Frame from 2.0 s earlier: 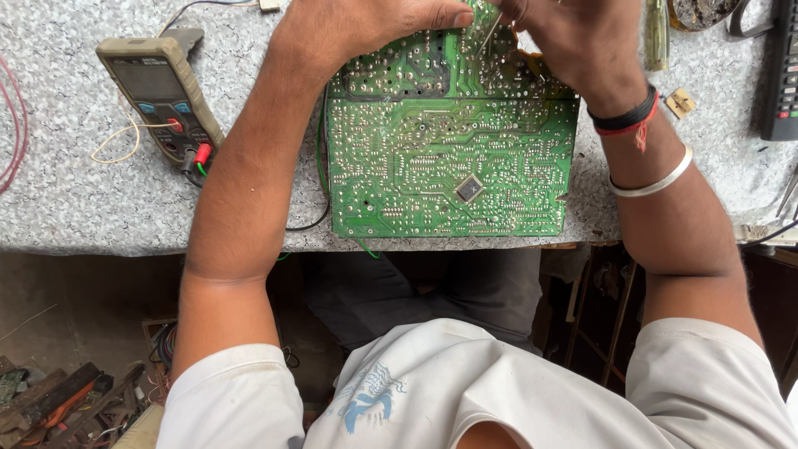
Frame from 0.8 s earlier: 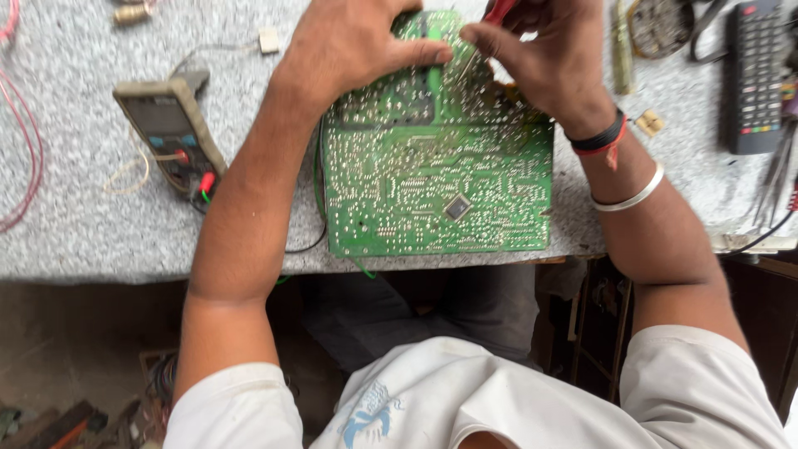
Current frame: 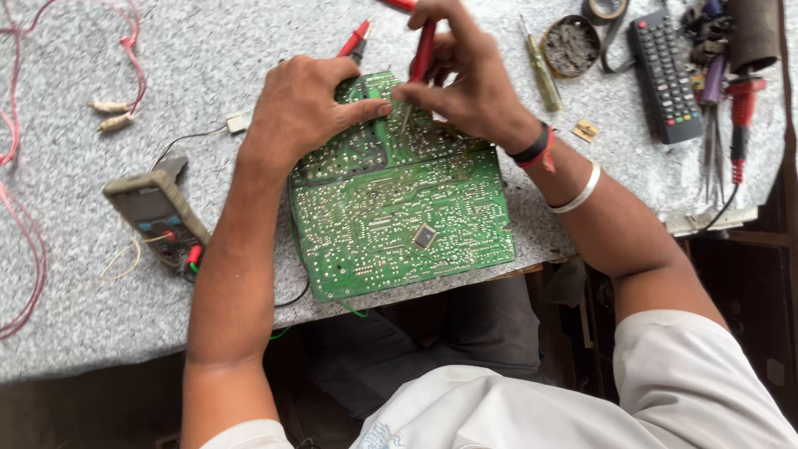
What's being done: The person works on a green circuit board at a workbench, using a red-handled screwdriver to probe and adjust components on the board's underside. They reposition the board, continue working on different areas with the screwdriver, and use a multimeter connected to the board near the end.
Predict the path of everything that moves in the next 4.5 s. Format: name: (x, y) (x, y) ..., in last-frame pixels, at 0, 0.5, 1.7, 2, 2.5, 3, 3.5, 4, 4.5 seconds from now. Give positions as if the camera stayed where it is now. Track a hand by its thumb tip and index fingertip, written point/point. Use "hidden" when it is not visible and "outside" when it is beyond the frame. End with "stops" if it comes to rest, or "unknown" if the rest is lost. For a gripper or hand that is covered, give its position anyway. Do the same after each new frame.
red-handled screwdriver: (421, 60) (420, 60) (442, 68) (438, 82) (449, 75) (461, 68) (445, 74) (441, 70) (451, 77)
right hand: (397, 93)/(419, 30) (398, 93)/(423, 32) (425, 104)/(447, 67) (444, 102)/(446, 82) unknown

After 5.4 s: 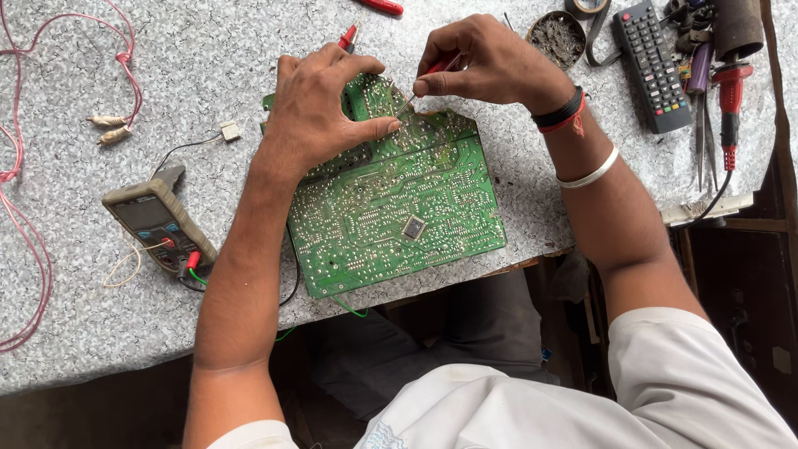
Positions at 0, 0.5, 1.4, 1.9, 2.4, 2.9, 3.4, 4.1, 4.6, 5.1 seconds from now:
red-handled screwdriver: (435, 70) (441, 77) (440, 73) (433, 75) (441, 97) (440, 77) (429, 81) (428, 82) (424, 77) (442, 86)
green circuit board: (388, 187) (389, 187) (388, 186) (388, 188) (388, 187) (388, 188) (387, 190) (389, 187) (393, 184) (403, 181)
right hand: (418, 97)/(426, 79) (423, 98)/(437, 94) (417, 96)/(424, 87) (416, 99)/(418, 87) (425, 111)/(428, 102) (422, 105)/(419, 91) (424, 105)/(415, 87) (424, 106)/(418, 87) (421, 98)/(411, 72) (443, 99)/(442, 83)

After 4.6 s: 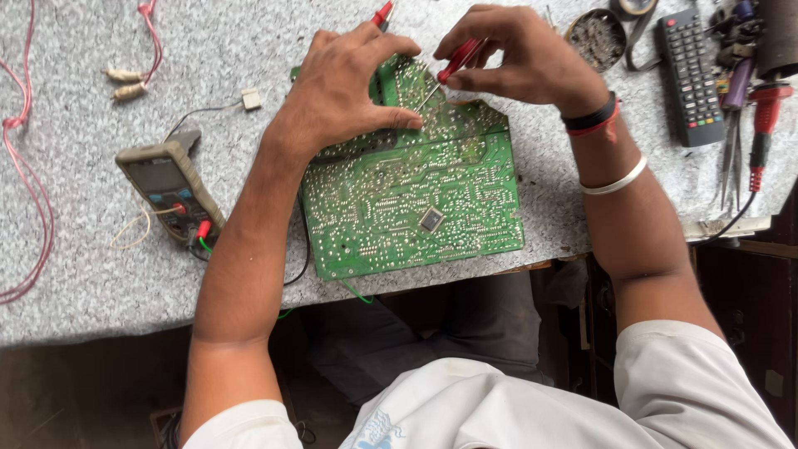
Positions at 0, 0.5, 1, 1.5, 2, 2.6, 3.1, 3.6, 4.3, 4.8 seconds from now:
red-handled screwdriver: (455, 64) (470, 76) (478, 80) (469, 102) (453, 125) (463, 127) (459, 129) (459, 118) stops
green circuit board: (409, 172) (418, 170) (421, 174) (409, 177) (397, 187) (400, 181) (403, 178) stops
left hand: (419, 136)/(414, 51) (420, 129)/(394, 63) (414, 119)/(381, 90) (400, 117)/(406, 54) (391, 126)/(403, 58) (394, 123)/(404, 56) (409, 122)/(407, 56) (405, 115)/(408, 56) (405, 113)/(410, 55) (413, 117)/(411, 55)
right hand: (450, 85)/(441, 57) (470, 89)/(471, 72) (480, 98)/(482, 79) (474, 118)/(472, 94) (454, 142)/(437, 122) (461, 143)/(456, 127) (456, 147)/(452, 129) (459, 139)/(448, 123) (463, 130)/(444, 111) (463, 129)/(450, 114)

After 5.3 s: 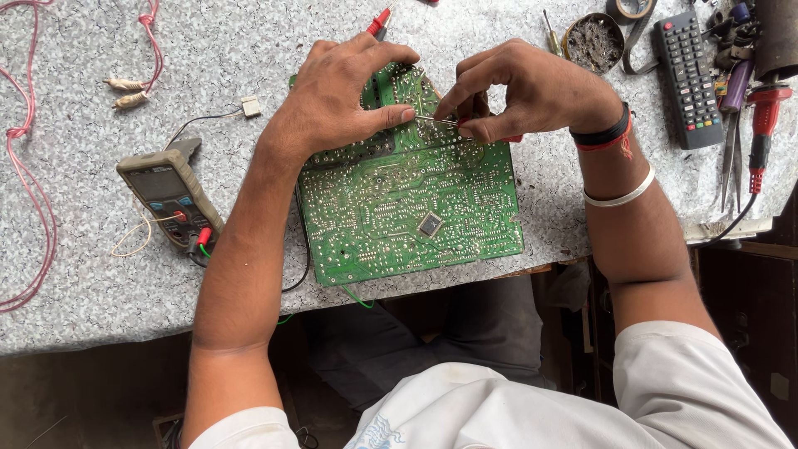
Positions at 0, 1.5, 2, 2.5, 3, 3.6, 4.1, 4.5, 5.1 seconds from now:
red-handled screwdriver: (461, 123) (458, 138) (459, 132) (460, 104) (464, 92) (467, 93) (468, 92) (466, 95) (468, 83)
right hand: (464, 136)/(442, 117) (453, 155)/(422, 122) (457, 145)/(421, 117) (461, 116)/(431, 102) (454, 110)/(428, 105) (448, 102)/(427, 95) (447, 105)/(430, 100) (471, 112)/(432, 104) (465, 101)/(436, 93)

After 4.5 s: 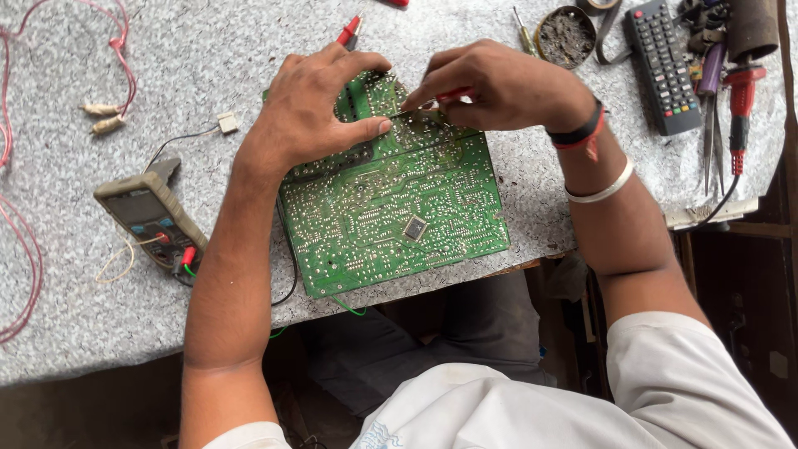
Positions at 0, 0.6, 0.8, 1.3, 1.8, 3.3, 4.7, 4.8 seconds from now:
red-handled screwdriver: (446, 97) (448, 85) (444, 91) (448, 87) (446, 85) (430, 88) (429, 102) (429, 102)
right hand: (453, 114)/(412, 108) (445, 104)/(416, 98) (440, 111)/(410, 105) (442, 111)/(416, 104) (435, 106)/(417, 105) (410, 117)/(412, 103) (400, 120)/(417, 100) (401, 120)/(417, 99)

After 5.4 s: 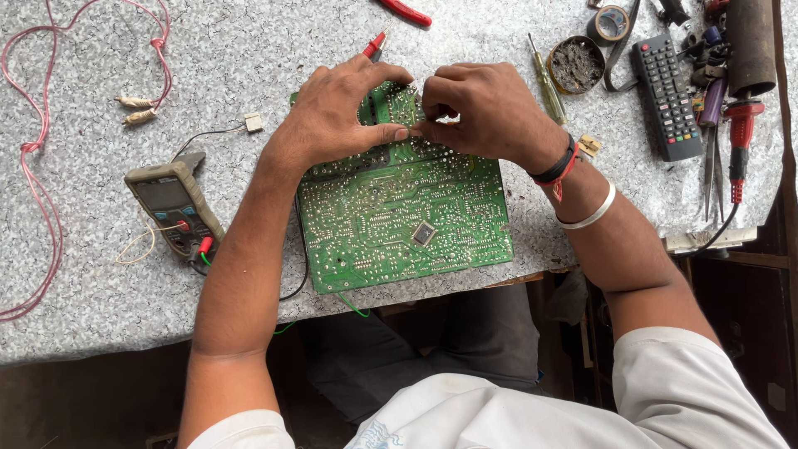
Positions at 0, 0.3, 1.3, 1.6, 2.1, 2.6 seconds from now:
right hand: (415, 129)/(437, 112) (416, 131)/(440, 119) (432, 125)/(434, 108) (419, 132)/(425, 123) (423, 138)/(415, 120) (430, 141)/(424, 129)

